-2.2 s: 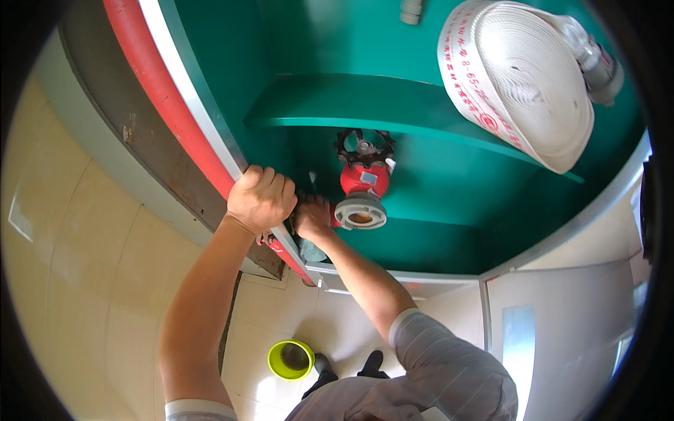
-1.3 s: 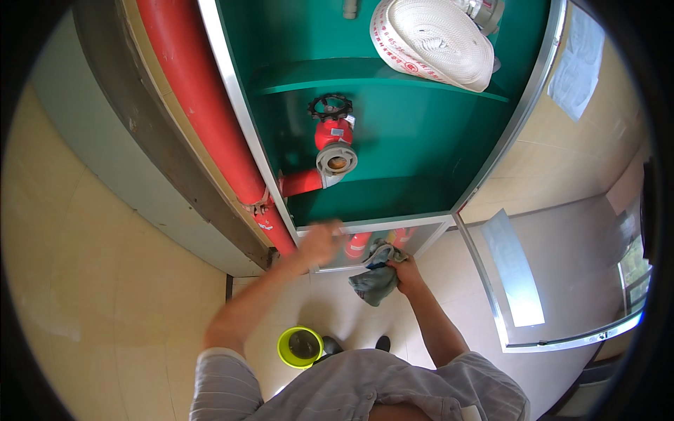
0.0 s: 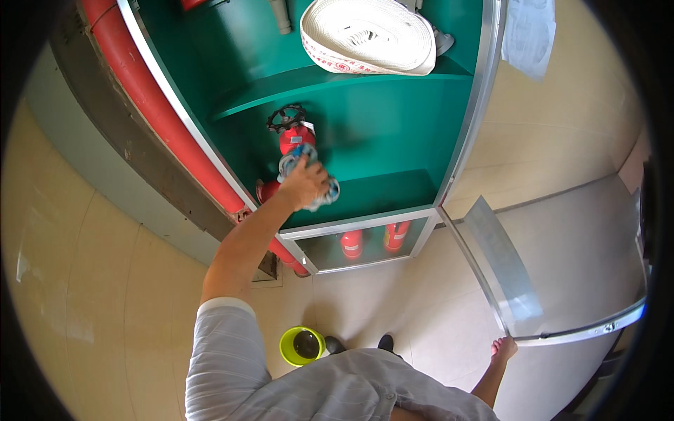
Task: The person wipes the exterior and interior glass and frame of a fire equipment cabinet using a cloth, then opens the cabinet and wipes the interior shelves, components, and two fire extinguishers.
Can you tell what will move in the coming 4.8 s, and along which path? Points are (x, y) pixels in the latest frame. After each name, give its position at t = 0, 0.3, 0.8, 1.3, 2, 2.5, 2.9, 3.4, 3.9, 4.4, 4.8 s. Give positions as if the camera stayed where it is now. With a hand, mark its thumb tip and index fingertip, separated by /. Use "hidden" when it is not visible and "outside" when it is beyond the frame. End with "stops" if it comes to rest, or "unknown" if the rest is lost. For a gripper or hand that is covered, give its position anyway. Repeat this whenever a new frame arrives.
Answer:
blue-grey cleaning cloth: (311, 179) (328, 255) (352, 279) (333, 312) (287, 292) (283, 266) (280, 282) (267, 310) (271, 318) stops
large aluminium-framed glass door with instruction sticker: (563, 174) (562, 172) (566, 178) (525, 170) (367, 101) (359, 82) (345, 88) (357, 91) (354, 89) (370, 83) (366, 85)
left hand: (313, 192)/(322, 187) (314, 254)/(323, 239) (348, 281)/(353, 273) (329, 319)/(336, 302) (288, 297)/(286, 282) (283, 267)/(280, 254) (278, 281)/(280, 271) (265, 308)/(268, 299) (271, 319)/(272, 308) stops
right hand: (507, 337)/(504, 340) (538, 329)/(544, 318) (488, 371)/(494, 358) (352, 353)/(358, 350) (256, 228)/(262, 232) (254, 175)/(257, 185) (256, 196)/(259, 201) (271, 218)/(279, 221) (275, 226)/(281, 237) (282, 215)/(290, 220) (275, 215)/(285, 218)

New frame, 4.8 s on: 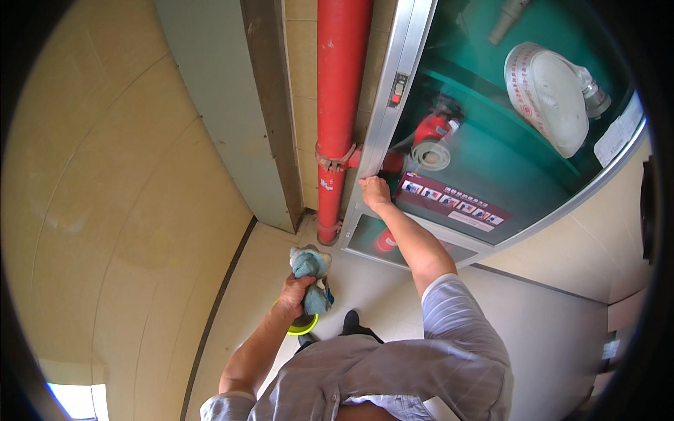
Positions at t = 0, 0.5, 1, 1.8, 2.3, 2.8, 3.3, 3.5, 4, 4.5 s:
blue-grey cleaning cloth: (312, 278) (319, 273) (326, 271) (325, 277) (323, 275) (334, 266) (334, 267) (333, 268) (334, 270) (334, 255)
left hand: (313, 278)/(314, 266) (321, 275)/(321, 260) (327, 270)/(331, 259) (325, 277)/(329, 266) (325, 276)/(328, 264) (335, 268)/(336, 252) (336, 270)/(337, 256) (334, 270)/(337, 256) (334, 271)/(338, 258) (332, 260)/(332, 243)
right hand: (358, 178)/(363, 185) (368, 114)/(365, 132) (381, 81)/(377, 111) (385, 80)/(382, 106) (383, 84)/(376, 107) (383, 87)/(370, 108) (390, 90)/(382, 110) (388, 90)/(382, 107) (389, 93)/(385, 112) (386, 95)/(383, 118)

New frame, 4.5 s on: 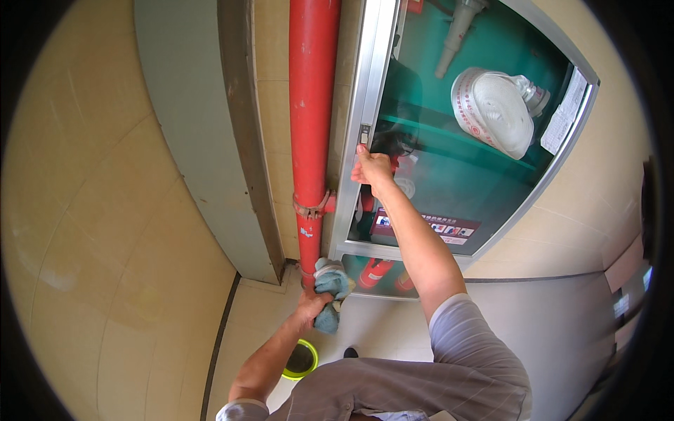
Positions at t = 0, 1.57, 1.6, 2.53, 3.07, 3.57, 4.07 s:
blue-grey cleaning cloth: (331, 293) (359, 250) (355, 256) (332, 346) (325, 373) stops
large aluminium-framed glass door with instruction sticker: (461, 135) (462, 140) (460, 140) (443, 183) stops
small aluminium-framed glass door: (392, 277) (392, 277) (392, 277) (392, 277) (383, 278) (385, 298) (420, 341)
left hand: (330, 297)/(326, 283) (351, 248)/(353, 222) (347, 252)/(349, 229) (325, 345)/(325, 342) (320, 372)/(320, 371) stops
right hand: (359, 143)/(358, 163) (360, 173)/(366, 180) (358, 177)/(363, 185) (339, 294)/(338, 297) (326, 282)/(327, 286) (322, 318)/(326, 323) (375, 391)/(375, 392)

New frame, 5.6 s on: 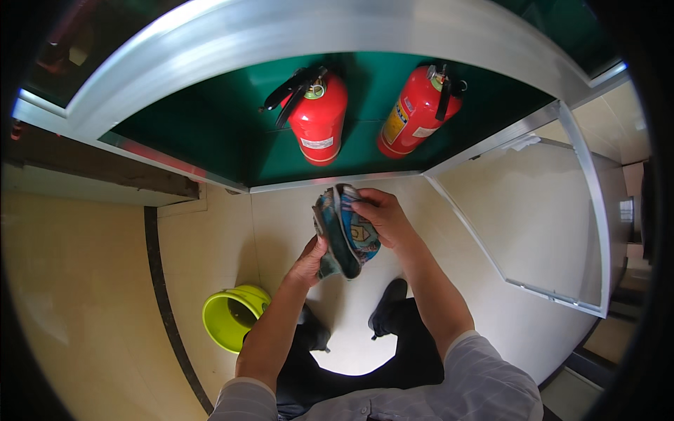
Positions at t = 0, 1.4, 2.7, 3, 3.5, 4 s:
blue-grey cleaning cloth: (345, 230) (322, 160) (451, 137) (468, 135) (417, 131) (357, 136)
red fire extinguisher: (419, 111) (419, 111) (422, 99) (409, 127) (377, 131) (337, 159)
left hand: (318, 237)/(339, 229) (351, 209)/(344, 188) (443, 82)/(429, 82) (418, 105)/(409, 102) (357, 139)/(350, 119) (333, 170)/(327, 142)
right hand: (353, 204)/(348, 198) (357, 129)/(324, 136) (475, 126)/(465, 112) (451, 130)/(463, 112) (417, 119)/(418, 110) (369, 140)/(377, 107)

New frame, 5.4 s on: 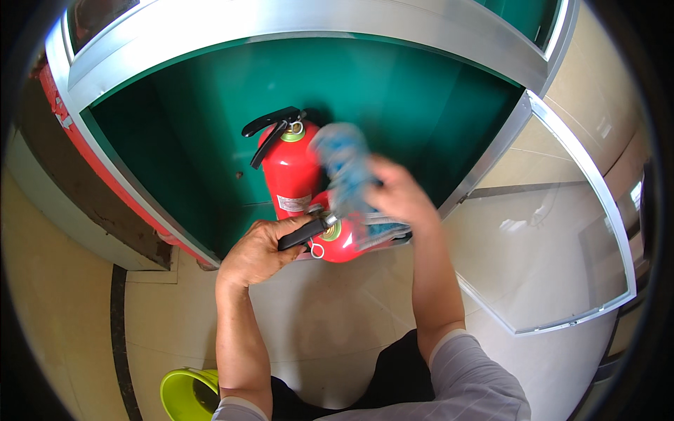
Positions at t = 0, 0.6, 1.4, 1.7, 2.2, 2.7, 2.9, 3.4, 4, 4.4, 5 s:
blue-grey cleaning cloth: (350, 179) (350, 231) (397, 207) (352, 209) (387, 212) (362, 276) (373, 280) (432, 194) (377, 212) (332, 146) (328, 185)
red fire extinguisher: (339, 234) (345, 262) (346, 232) (324, 226) (345, 211) (354, 207) (364, 205) (393, 172) (400, 166) (397, 171) (397, 171)
red fire extinguisher: (292, 174) (292, 174) (292, 174) (292, 174) (292, 174) (292, 174) (292, 174) (292, 174) (292, 174) (292, 183) (293, 191)
left hand: (297, 252)/(313, 219) (303, 271)/(325, 248) (295, 260)/(310, 236) (301, 246)/(305, 212) (316, 240)/(316, 210) (330, 233)/(327, 200) (362, 217)/(358, 190) (417, 114)/(402, 118) (427, 107)/(408, 101) (284, 108)/(260, 132) (286, 148)/(270, 145)
right hand: (366, 181)/(361, 171) (351, 234)/(328, 209) (406, 194)/(403, 194) (361, 210)/(365, 196) (391, 192)/(390, 195) (382, 225)/(346, 237) (393, 226)/(348, 235) (445, 178)/(441, 176) (382, 208)/(383, 190) (322, 151)/(326, 135) (325, 165)/(327, 163)

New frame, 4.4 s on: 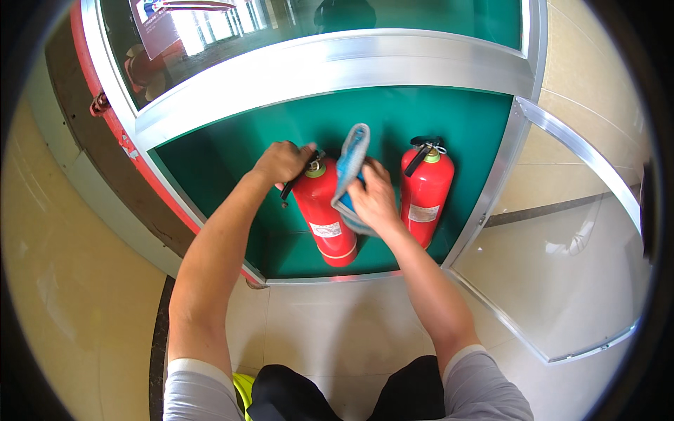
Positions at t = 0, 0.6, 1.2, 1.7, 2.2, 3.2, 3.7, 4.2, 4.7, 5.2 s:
blue-grey cleaning cloth: (353, 177) (356, 212) (312, 224) (328, 247) (321, 244) (319, 222) (335, 220) (314, 255) (340, 296) (343, 307)
red fire extinguisher: (324, 210) (320, 217) (316, 257) (314, 278) (313, 278) (300, 229) (323, 200) (319, 201) (318, 207) (315, 206)
left hand: (311, 147)/(294, 167) (310, 181)/(299, 178) (295, 271)/(284, 233) (283, 297)/(282, 272) (277, 301)/(279, 274) (285, 217)/(282, 198) (309, 167)/(301, 164) (310, 159)/(299, 159) (314, 151)/(303, 156) (282, 232)/(286, 236)
right hand: (344, 182)/(349, 168) (351, 194)/(356, 192) (309, 227)/(305, 208) (330, 257)/(315, 235) (314, 239)/(316, 240) (320, 198)/(322, 189) (319, 232)/(309, 218) (320, 245)/(312, 231) (339, 277)/(336, 275) (336, 294)/(336, 292)

